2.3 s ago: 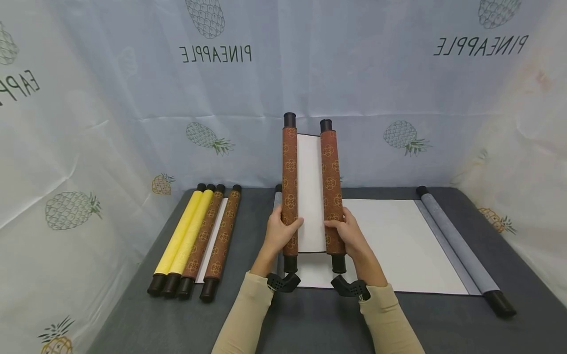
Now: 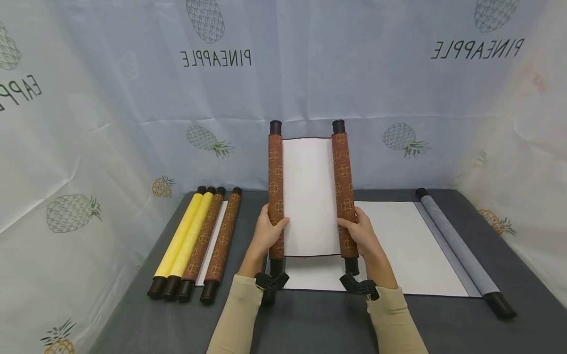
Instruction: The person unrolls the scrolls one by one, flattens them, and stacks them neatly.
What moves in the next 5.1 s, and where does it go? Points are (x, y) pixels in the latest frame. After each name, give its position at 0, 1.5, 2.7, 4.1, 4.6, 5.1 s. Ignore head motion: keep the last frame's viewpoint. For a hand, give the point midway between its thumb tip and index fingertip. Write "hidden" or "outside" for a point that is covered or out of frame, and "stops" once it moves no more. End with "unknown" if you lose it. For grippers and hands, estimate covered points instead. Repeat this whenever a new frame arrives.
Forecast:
left hand: (280, 210) (277, 214) (274, 209) (267, 212) (261, 206) (260, 209)
right hand: (344, 214) (351, 219) (353, 215) (369, 218) (369, 214) (375, 214)

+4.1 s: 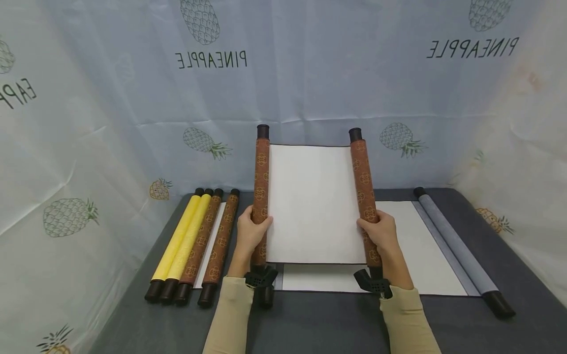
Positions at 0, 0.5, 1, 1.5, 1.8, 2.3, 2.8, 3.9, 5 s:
left hand: (264, 213) (258, 208) (258, 210) (259, 212) (260, 215) (252, 207) (249, 205) (248, 208) (240, 208)
right hand: (366, 219) (367, 214) (372, 214) (374, 216) (377, 215) (380, 214) (380, 211) (387, 215) (391, 211)

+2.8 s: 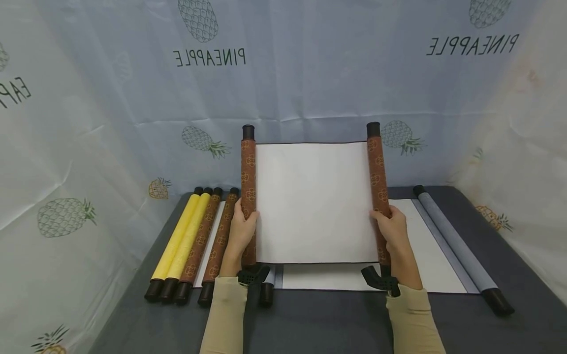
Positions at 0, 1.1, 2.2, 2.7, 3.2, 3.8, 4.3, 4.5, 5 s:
left hand: (248, 204) (247, 207) (240, 207) (244, 208) (242, 210) (245, 210) (238, 211) (236, 211) (236, 207)
right hand: (380, 210) (387, 213) (391, 209) (394, 212) (399, 215) (406, 212) (406, 213) (407, 211) (413, 207)

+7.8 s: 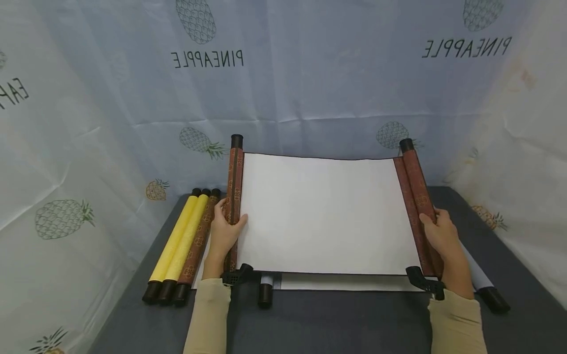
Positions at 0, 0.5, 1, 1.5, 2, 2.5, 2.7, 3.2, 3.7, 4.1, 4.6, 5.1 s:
brown patterned scroll: (325, 215) (328, 213) (333, 218) (335, 221) (334, 232) (335, 241) (337, 242) (340, 242) stops
left hand: (232, 208) (236, 209) (237, 209) (237, 213) (240, 222) (243, 231) (244, 232) (246, 231) (248, 234) (251, 237) (251, 241) (238, 240)
right hand: (436, 212) (436, 215) (441, 215) (446, 219) (440, 227) (434, 235) (435, 237) (441, 237) (438, 238) (439, 240) (427, 236) (362, 238)

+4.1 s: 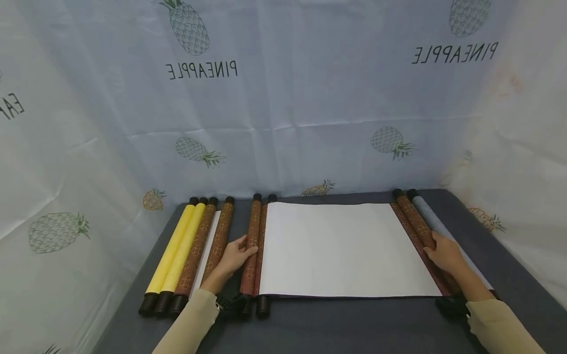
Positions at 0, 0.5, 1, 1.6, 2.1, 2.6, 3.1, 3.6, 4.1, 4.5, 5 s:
brown patterned scroll: (206, 253) (206, 253) (206, 253) (206, 253) (206, 253) (207, 252) (210, 253) (212, 249) (222, 249) (230, 240) (249, 216)
left hand: (249, 243) (248, 248) (235, 247) (197, 255) (190, 267) (195, 269) (193, 265) (194, 264) (210, 260) (220, 252) (245, 232)
right hand: (436, 242) (424, 239) (359, 242) (285, 266) (228, 288) (211, 288) (210, 288) (205, 285) (224, 274) (236, 266) (262, 248)

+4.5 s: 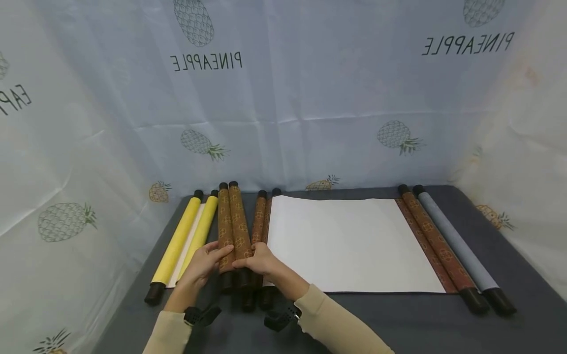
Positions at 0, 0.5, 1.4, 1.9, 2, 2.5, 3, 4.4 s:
brown patterned scroll: (233, 233) (253, 210) (305, 198) stops
left hand: (223, 245) (248, 226) (300, 216) (300, 217) (301, 217) (299, 214) (300, 211) (295, 214)
right hand: (239, 259) (265, 242) (313, 228) (317, 229) (318, 228) (318, 228) (312, 222) (326, 217)

